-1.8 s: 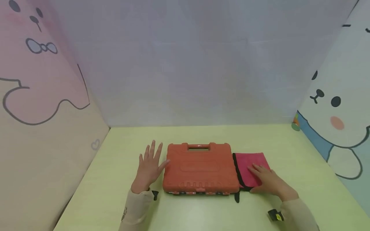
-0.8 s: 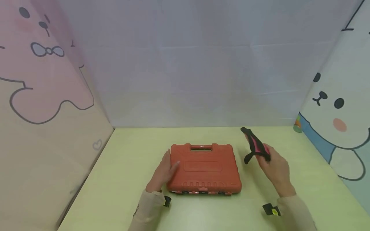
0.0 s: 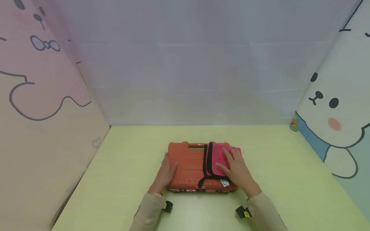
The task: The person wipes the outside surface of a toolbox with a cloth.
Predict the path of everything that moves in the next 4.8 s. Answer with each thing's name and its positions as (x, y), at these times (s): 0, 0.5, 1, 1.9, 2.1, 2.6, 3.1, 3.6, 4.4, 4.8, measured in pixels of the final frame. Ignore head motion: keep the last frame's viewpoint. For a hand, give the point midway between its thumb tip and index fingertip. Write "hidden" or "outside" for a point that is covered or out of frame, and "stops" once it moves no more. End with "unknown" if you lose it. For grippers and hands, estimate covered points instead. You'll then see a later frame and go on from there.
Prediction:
pink cloth with black trim: (222, 160) (220, 160) (218, 162) (215, 166) (210, 165) (196, 165) (215, 165) (232, 164) (203, 165) (209, 166)
orange plastic toolbox: (201, 167) (200, 167) (202, 171) (203, 171) (203, 171) (205, 171) (212, 170) stops
left hand: (171, 157) (170, 156) (171, 159) (171, 159) (171, 159) (173, 159) (179, 160) stops

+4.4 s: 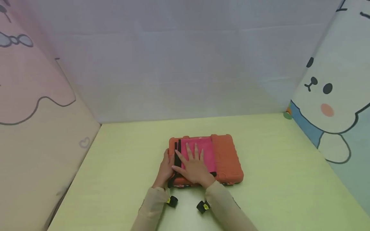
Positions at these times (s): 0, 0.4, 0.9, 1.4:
pink cloth with black trim: (195, 157) (201, 157) (221, 155) (207, 156)
right hand: (175, 158) (186, 158) (209, 153) (190, 154)

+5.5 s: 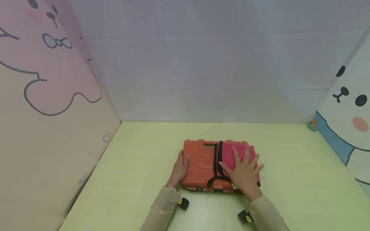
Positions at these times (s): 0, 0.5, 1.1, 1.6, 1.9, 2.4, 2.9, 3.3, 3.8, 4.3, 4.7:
pink cloth with black trim: (236, 162) (220, 162) (215, 161) (236, 162) (233, 162) (211, 161) (221, 161) (241, 163) (225, 162) (208, 162) (225, 162)
right hand: (226, 156) (209, 157) (204, 157) (226, 156) (222, 156) (200, 157) (210, 158) (230, 158) (213, 157) (195, 158) (214, 158)

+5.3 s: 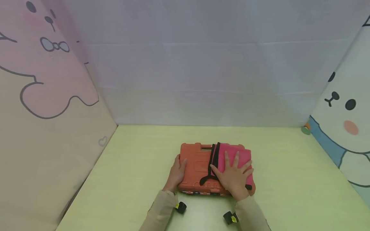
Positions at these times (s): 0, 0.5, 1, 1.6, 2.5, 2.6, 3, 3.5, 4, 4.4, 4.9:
pink cloth with black trim: (231, 165) (210, 163) (214, 165) (235, 164) (207, 166) (209, 167) (229, 173) (228, 173) (207, 171) (214, 169) (235, 164)
right hand: (219, 159) (197, 159) (203, 160) (225, 158) (195, 164) (197, 165) (218, 170) (214, 168) (193, 167) (203, 165) (227, 160)

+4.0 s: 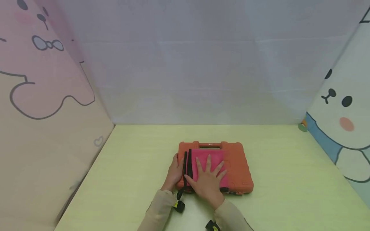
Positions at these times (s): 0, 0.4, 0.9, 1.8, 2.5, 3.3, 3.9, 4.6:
pink cloth with black trim: (205, 169) (212, 168) (234, 162) (229, 161) (203, 157) (234, 156) (237, 157) (240, 174)
right hand: (192, 166) (201, 164) (225, 158) (214, 156) (186, 150) (227, 149) (242, 152) (248, 165)

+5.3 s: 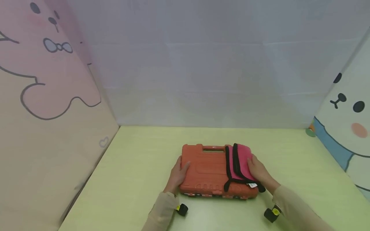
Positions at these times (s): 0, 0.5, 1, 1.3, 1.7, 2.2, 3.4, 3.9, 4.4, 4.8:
pink cloth with black trim: (242, 164) (243, 176) (243, 175) (244, 166) (240, 165) (242, 175) (244, 174) (246, 185) (241, 160) (242, 170)
right hand: (249, 156) (252, 168) (253, 168) (253, 160) (249, 160) (253, 172) (254, 170) (257, 176) (251, 156) (253, 164)

